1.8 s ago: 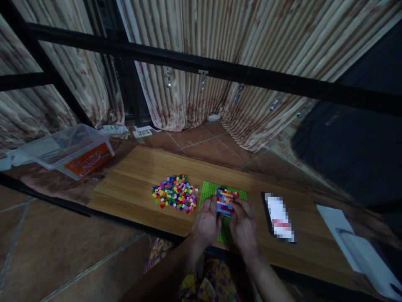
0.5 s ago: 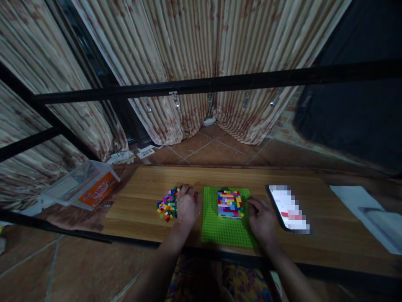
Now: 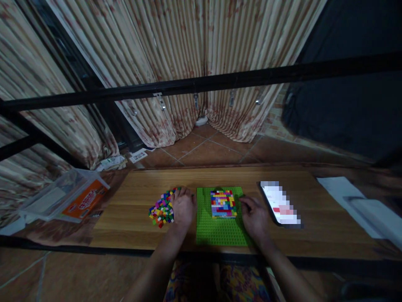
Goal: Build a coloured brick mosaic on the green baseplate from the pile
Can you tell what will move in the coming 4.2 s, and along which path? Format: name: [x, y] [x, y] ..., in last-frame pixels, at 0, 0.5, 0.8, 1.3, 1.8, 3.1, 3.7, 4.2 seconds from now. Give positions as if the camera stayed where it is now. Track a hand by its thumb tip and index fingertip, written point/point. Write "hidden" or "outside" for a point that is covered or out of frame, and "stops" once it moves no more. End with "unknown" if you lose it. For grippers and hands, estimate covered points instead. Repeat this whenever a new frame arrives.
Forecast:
left hand: [193, 196]/[193, 198] [217, 205]/[220, 202] [218, 205]/[221, 201] [219, 203]/[224, 202] [219, 203]/[221, 202] [218, 202]/[221, 205] [209, 205]/[213, 206] [189, 200]/[191, 198]

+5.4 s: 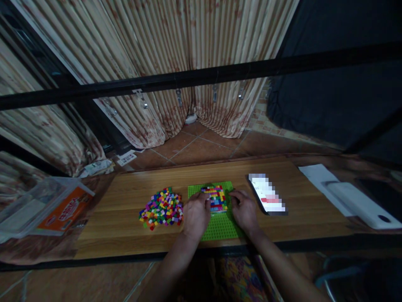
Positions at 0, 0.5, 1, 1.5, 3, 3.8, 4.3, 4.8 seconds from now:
left hand: [208, 201]/[210, 199] [207, 201]/[210, 197] [207, 201]/[210, 199] [209, 201]/[213, 202] [179, 225]/[181, 221] [184, 217]/[185, 215] [202, 209]/[204, 209] [220, 200]/[221, 201]

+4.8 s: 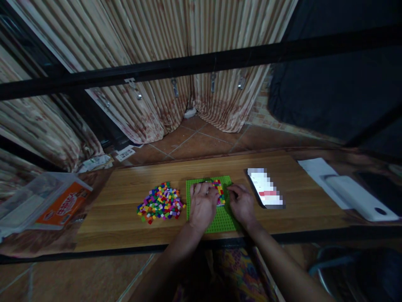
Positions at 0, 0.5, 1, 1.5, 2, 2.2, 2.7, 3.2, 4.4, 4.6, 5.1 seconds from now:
small yellow brick: [184, 206] [184, 206] [184, 206] [184, 206] [184, 206] [184, 206] [184, 206] hidden [214, 196] stops
left hand: [218, 194]/[219, 195] [217, 196]/[218, 195] [216, 203]/[220, 196] [217, 202]/[221, 196] [216, 205]/[219, 196] [198, 211]/[201, 200] [184, 209]/[186, 204] [185, 208]/[188, 205] [213, 197]/[216, 196] stops

